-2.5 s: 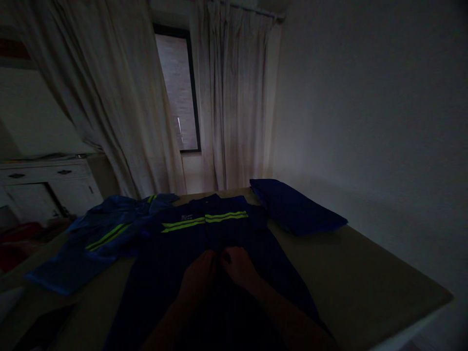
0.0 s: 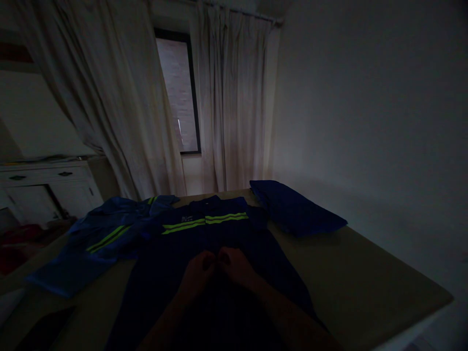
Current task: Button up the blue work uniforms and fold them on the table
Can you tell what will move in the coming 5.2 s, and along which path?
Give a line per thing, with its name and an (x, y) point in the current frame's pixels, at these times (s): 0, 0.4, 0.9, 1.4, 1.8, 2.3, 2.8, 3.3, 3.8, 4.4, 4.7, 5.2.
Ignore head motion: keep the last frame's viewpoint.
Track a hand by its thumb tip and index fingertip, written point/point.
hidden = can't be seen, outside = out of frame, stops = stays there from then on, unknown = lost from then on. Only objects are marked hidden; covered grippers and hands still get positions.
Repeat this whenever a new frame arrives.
left hand: (213, 263)/(216, 260) (213, 263)/(218, 261) (215, 270)/(220, 260) (214, 285)/(219, 269) (210, 260)/(214, 255) stops
right hand: (219, 264)/(217, 263) (218, 257)/(218, 259) (223, 259)/(219, 248) (223, 259)/(223, 257) (225, 254)/(223, 248) (225, 247)/(220, 249) (219, 257)/(219, 253) (218, 256)/(217, 257) stops

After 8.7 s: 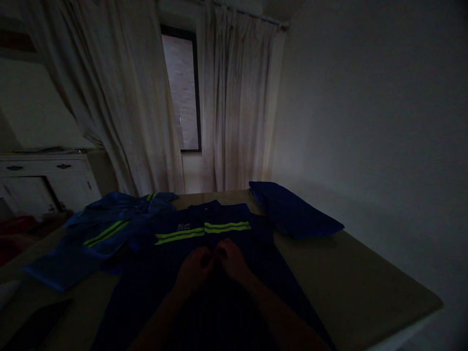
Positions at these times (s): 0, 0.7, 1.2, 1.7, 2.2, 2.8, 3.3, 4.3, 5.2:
navy work shirt with neon stripes: (212, 276) (214, 276) (212, 276) (212, 276) (212, 275) (209, 279) (209, 267) (204, 273) (206, 268)
left hand: (212, 257)/(211, 261) (214, 259)/(212, 259) (210, 256)/(210, 259) (210, 257)/(212, 256) (212, 261)/(215, 247) (207, 253)/(204, 245) (209, 236)/(211, 229) (190, 319)/(196, 303) unknown
right hand: (219, 255)/(215, 255) (218, 255)/(215, 255) (217, 250)/(214, 253) (216, 251)/(214, 252) (221, 256)/(215, 252) (221, 239)/(220, 232) (217, 230)/(213, 228) (275, 219)/(264, 213) (270, 214)/(272, 209)

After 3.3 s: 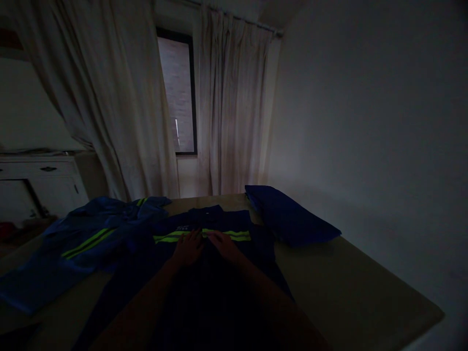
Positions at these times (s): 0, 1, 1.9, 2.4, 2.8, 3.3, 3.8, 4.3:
navy work shirt with neon stripes: (201, 279) (195, 286) (198, 279) (197, 280) (193, 275) (205, 271) (204, 272) (202, 275)
left hand: (201, 244)/(204, 236) (177, 341)/(185, 321) unknown
right hand: (210, 237)/(206, 235) (270, 225)/(260, 218) (266, 220)/(267, 214) (241, 218)/(240, 215) (226, 215)/(228, 214) (235, 217)/(235, 209) (251, 221)/(245, 221) (238, 228)/(237, 221)

